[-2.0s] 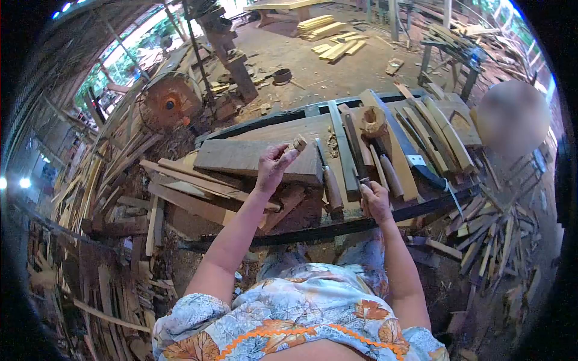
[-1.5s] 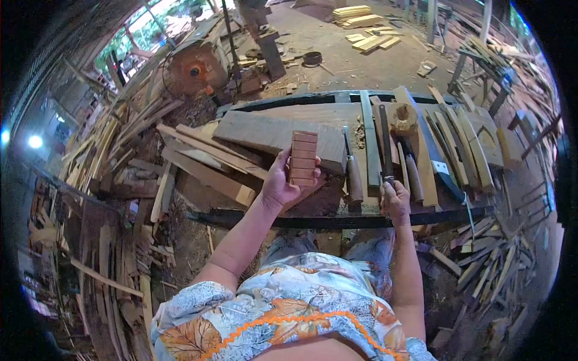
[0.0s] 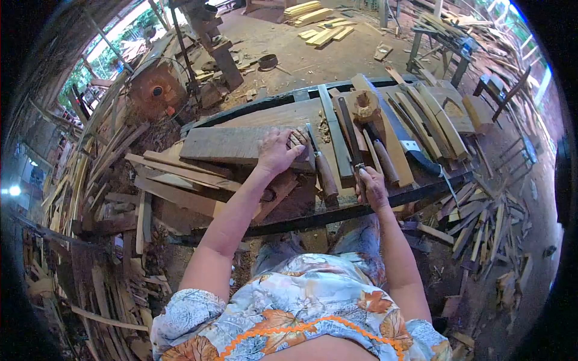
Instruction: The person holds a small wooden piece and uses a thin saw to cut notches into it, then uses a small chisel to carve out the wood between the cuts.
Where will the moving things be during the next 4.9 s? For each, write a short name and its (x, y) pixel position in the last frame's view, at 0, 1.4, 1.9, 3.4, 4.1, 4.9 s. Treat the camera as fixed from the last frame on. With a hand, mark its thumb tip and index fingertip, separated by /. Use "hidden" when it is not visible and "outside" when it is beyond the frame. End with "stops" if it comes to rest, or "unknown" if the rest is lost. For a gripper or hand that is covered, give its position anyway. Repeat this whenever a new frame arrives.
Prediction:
long thin metal file with handle: (352, 140) (313, 149) (297, 130) stops
left hand: (302, 149)/(291, 133) (293, 136)/(287, 135) stops
right hand: (362, 169)/(360, 176) (333, 179)/(339, 178) (315, 155)/(322, 155) (314, 154)/(321, 155) (313, 151)/(319, 152) (317, 156)/(323, 159)

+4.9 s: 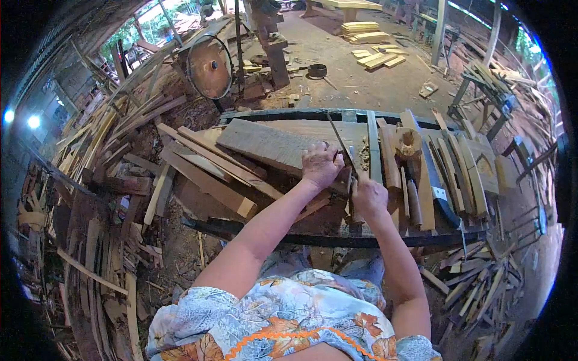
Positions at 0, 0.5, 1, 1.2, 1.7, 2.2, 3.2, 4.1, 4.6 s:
long thin metal file with handle: (346, 152) (357, 172) (366, 198) (357, 173) (365, 195) (347, 151) (368, 199) (350, 161) (359, 188)
right hand: (357, 183)/(361, 186) (373, 206)/(377, 208) (377, 237)/(382, 235) (371, 206)/(375, 206) (374, 234)/(379, 230) (360, 184)/(361, 184) (378, 234)/(384, 235) (361, 195)/(367, 196) (370, 221)/(375, 220)

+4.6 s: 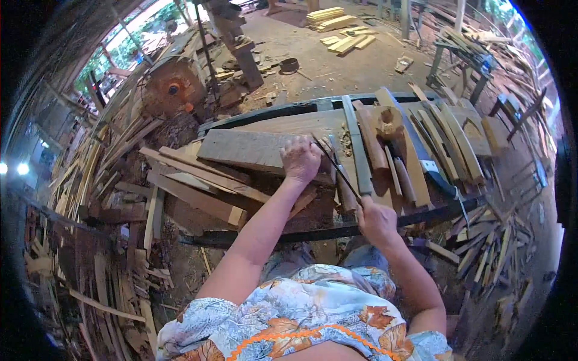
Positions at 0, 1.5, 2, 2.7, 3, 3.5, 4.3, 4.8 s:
long thin metal file with handle: (342, 176) (349, 187) (317, 141) (341, 176) (323, 152) (330, 159) (320, 147) (349, 192)
right hand: (360, 208)/(364, 205) (364, 222)/(369, 220) (337, 170)/(339, 170) (359, 208)/(364, 208) (341, 182)/(345, 182) (348, 190)/(353, 188) (337, 175)/(342, 177) (366, 229)/(373, 230)

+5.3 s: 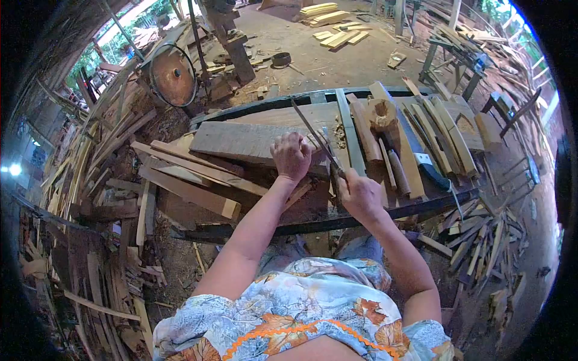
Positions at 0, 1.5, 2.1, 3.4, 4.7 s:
long thin metal file with handle: (322, 145) (323, 154) (339, 174) (307, 139) (325, 152)
right hand: (342, 180)/(348, 178) (344, 187)/(348, 185) (357, 210)/(364, 209) (328, 164)/(335, 164) (345, 184)/(349, 182)

